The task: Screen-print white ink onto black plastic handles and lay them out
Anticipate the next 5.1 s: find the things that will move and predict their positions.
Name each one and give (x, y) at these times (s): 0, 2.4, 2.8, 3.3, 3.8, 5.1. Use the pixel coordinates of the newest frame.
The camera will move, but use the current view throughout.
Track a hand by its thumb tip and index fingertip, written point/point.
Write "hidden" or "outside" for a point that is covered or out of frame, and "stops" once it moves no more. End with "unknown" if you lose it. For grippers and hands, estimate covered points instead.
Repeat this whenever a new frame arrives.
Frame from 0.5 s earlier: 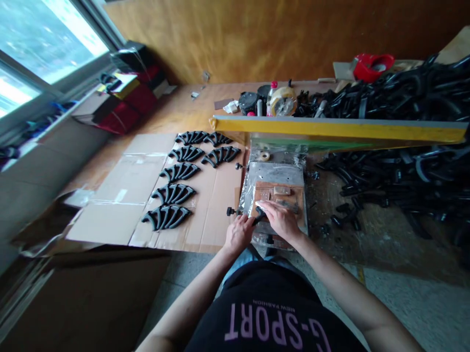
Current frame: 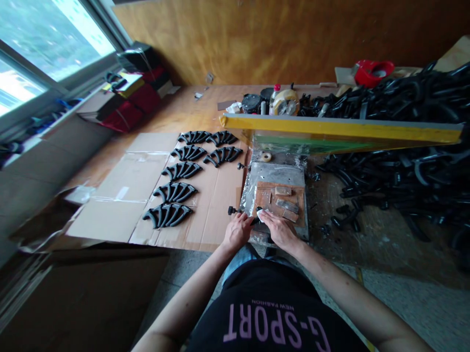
screen-printing frame with yellow edge: (308, 135) (308, 135) (308, 135) (308, 135) (308, 135) (279, 198)
small ink-covered squeegee: hidden (287, 130) (287, 130) (287, 130) (287, 130) (289, 196)
white wiping cloth: (260, 212) (292, 115) (292, 115) (292, 115) hidden hidden
black plastic handle: (255, 220) (273, 210) hidden hidden hidden hidden
black plastic handle: hidden (353, 220) (354, 222) (320, 197) (278, 195) hidden
left hand: (253, 226)/(254, 222) (275, 213)/(274, 211) unknown

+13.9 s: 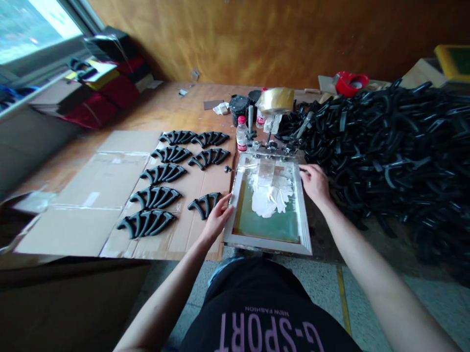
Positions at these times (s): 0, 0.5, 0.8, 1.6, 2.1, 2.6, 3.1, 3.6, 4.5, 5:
screen-printing frame with yellow edge: (269, 201) (266, 199) (265, 200) (295, 146) (290, 145) (290, 145) (271, 201) (266, 200) (283, 174) (293, 148)
small ink-covered squeegee: (266, 173) (274, 210) (267, 200) hidden hidden (273, 127) (273, 127) (275, 207) (276, 134) (276, 134)
black plastic handle: hidden hidden hidden (267, 202) (196, 211) (199, 217) (191, 214) stops
left hand: (234, 206)/(233, 196) (236, 208)/(234, 203) (236, 208)/(235, 203) (215, 142)/(231, 142) (216, 211)/(219, 216) (214, 188)/(212, 199) (231, 199)/(234, 195) (236, 209)/(234, 203) (216, 157)/(232, 161) (243, 185)/(248, 185)
right hand: (300, 173)/(297, 167) (280, 209)/(272, 213) (274, 203)/(265, 204) (280, 199)/(285, 199) (314, 207)/(307, 202) (280, 203)/(272, 200) (303, 180)/(298, 177) (279, 207)/(275, 212) (307, 161)/(307, 160) (275, 204)/(280, 204)

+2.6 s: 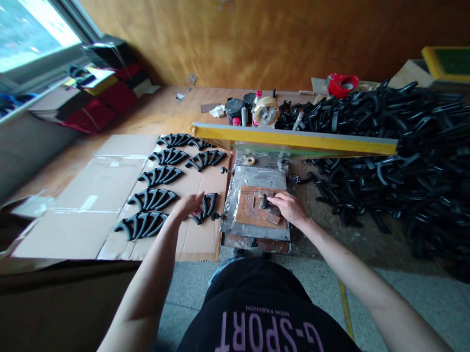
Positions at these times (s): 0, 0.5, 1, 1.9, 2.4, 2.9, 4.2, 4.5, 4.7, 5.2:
screen-printing frame with yellow edge: (283, 144) (265, 199) (261, 199) (272, 170) (280, 144) stops
small ink-covered squeegee: (266, 127) (266, 127) (268, 205) (269, 133) stops
white wiping cloth: hidden hidden hidden hidden hidden hidden hidden (302, 153) (301, 184) (262, 198)
left hand: (209, 188)/(207, 198) (225, 197)/(229, 194) (231, 208)/(229, 202) (208, 156)/(225, 160) (236, 184)/(242, 183) (222, 158)/(227, 158) unknown
right hand: (275, 201)/(267, 199) (296, 178)/(291, 175) (274, 205)/(269, 210) (300, 160)/(300, 159) (270, 203)/(275, 203) (283, 201)/(285, 202) unknown

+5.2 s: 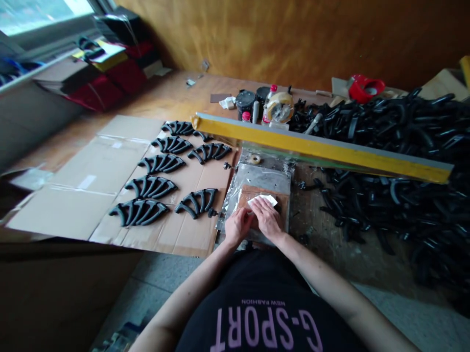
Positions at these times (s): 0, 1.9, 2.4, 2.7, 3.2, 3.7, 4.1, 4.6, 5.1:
screen-printing frame with yellow edge: (297, 150) (297, 150) (297, 150) (297, 150) (297, 150) (267, 205) (263, 203) (263, 204) (276, 188)
small ink-covered squeegee: (278, 127) (278, 127) (278, 127) (278, 127) (278, 127) (278, 127) (264, 194) (266, 219) (276, 144)
black plastic handle: (276, 206) (267, 201) hidden hidden hidden hidden hidden hidden hidden
black plastic handle: hidden hidden hidden (333, 198) (266, 204) hidden hidden hidden hidden
right hand: (257, 213)/(248, 204) (272, 208)/(275, 208) (331, 197)/(326, 192) (331, 213)/(325, 210) (273, 208)/(262, 203) (306, 187)/(301, 179) (267, 198)/(264, 198) (267, 217)/(262, 217) (312, 155)/(309, 151)

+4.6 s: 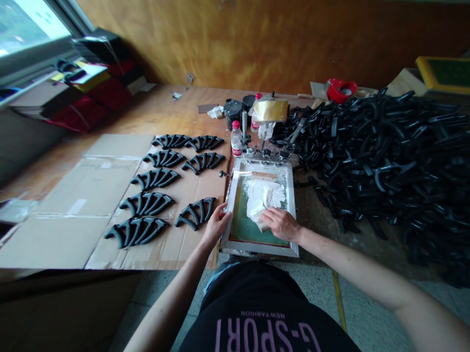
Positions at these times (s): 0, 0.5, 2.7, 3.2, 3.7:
screen-printing frame with yellow edge: (261, 206) (272, 190) (275, 160) stops
small ink-covered squeegee: (266, 221) (267, 148) stops
black plastic handle: (211, 206) hidden hidden hidden (211, 177)
black plastic handle: (202, 210) hidden hidden hidden (203, 178)
black plastic handle: (193, 215) hidden hidden hidden (196, 179)
black plastic handle: (184, 221) (184, 221) hidden hidden (189, 181)
black plastic handle: hidden hidden hidden (355, 218) (331, 202)
left hand: (232, 212)/(229, 204) (210, 172)/(226, 177) unknown
right hand: (266, 218)/(261, 219) (301, 155)/(298, 152) (236, 191)/(235, 188) (367, 208)/(368, 209) (322, 210)/(323, 206)

